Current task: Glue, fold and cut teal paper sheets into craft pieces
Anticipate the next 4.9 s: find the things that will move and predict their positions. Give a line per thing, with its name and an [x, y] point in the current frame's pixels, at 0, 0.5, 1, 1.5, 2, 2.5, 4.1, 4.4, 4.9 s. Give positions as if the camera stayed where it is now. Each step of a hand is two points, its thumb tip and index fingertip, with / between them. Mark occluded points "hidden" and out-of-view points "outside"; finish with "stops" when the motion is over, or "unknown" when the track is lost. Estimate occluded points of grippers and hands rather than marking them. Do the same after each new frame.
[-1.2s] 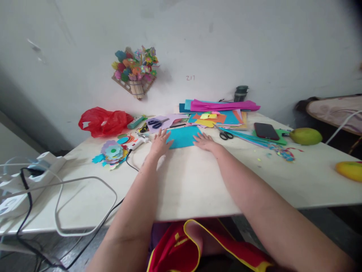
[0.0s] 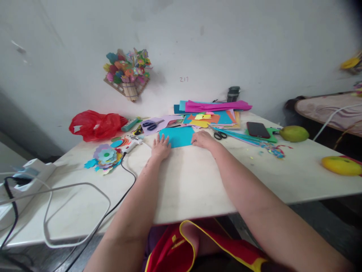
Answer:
left hand: [171, 145]/[169, 138] [165, 147]/[158, 142] [173, 145]/[174, 144] [171, 146]/[173, 146] [171, 145]/[173, 146] [171, 145]/[173, 146] [176, 146]/[176, 147] stops
right hand: [193, 143]/[191, 144] [194, 143]/[192, 144] [194, 142]/[191, 144] [192, 141]/[192, 143] [192, 140]/[191, 141] [198, 136]/[199, 137] unknown

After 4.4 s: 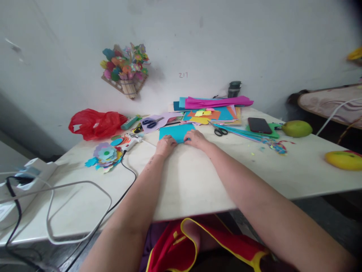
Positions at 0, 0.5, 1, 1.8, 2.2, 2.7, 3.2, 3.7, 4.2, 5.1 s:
left hand: [176, 143]/[177, 144] [177, 143]/[176, 144] [176, 143]/[174, 144] [175, 143]/[173, 145] [175, 143]/[172, 145] [175, 143]/[171, 145] [175, 143]/[171, 145] [164, 140]/[162, 144] [164, 144]/[161, 146] [164, 147]/[160, 148]
right hand: [185, 142]/[184, 141] [183, 141]/[183, 142] [183, 142]/[184, 143] [183, 143]/[186, 143] [183, 143]/[186, 143] [183, 143]/[187, 143] [182, 141]/[179, 139] [175, 143]/[174, 144] [172, 144]/[173, 145] [170, 145]/[173, 144]

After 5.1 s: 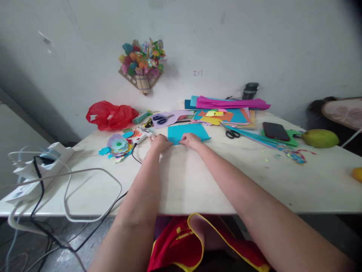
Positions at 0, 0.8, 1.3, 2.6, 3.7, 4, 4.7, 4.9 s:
left hand: [173, 144]/[168, 145] [173, 140]/[167, 133] [177, 141]/[169, 133] [195, 145]/[190, 137] [197, 147]/[194, 140] stops
right hand: [179, 143]/[181, 142] [179, 143]/[182, 141] [181, 143]/[182, 141] [187, 139]/[184, 138] [197, 141]/[199, 142] stops

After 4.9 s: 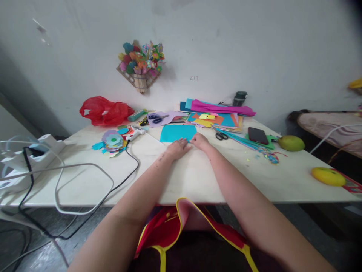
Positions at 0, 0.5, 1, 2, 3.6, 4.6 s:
right hand: [190, 140]/[192, 142] [192, 141]/[196, 143] [196, 141]/[199, 143] [197, 142]/[199, 134] [185, 143]/[182, 138] [184, 144]/[184, 138]

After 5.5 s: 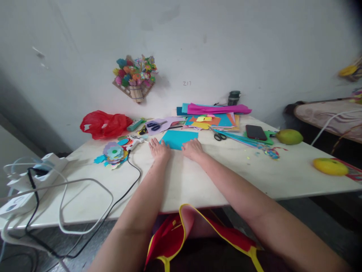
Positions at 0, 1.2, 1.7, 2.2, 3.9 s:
teal paper sheet: [179, 140] [178, 140] [178, 140] [172, 139] [180, 144]
white hot glue gun: [137, 142] [133, 141] [141, 131] [184, 128] [196, 127]
left hand: [168, 144]/[162, 140] [132, 141]/[133, 141] [142, 137]/[142, 132] [183, 137]/[185, 133] [176, 152]/[173, 145]
right hand: [182, 147]/[184, 148] [185, 148]/[186, 147] [185, 147]/[186, 147] [184, 131]/[180, 133] [192, 128]/[193, 132]

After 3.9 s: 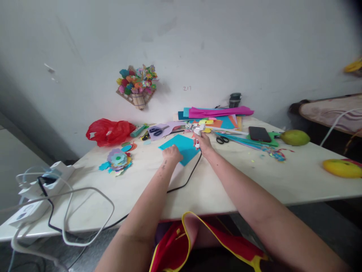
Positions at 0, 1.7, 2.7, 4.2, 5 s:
teal paper sheet: [182, 148] hidden [191, 137] [189, 157] [190, 156]
white hot glue gun: [197, 131] [197, 134] [206, 121] [197, 135] [195, 135]
right hand: [194, 133]/[195, 136] [190, 136]/[191, 139] [197, 126]/[198, 131] [190, 138]/[192, 140] [188, 139]/[192, 141]

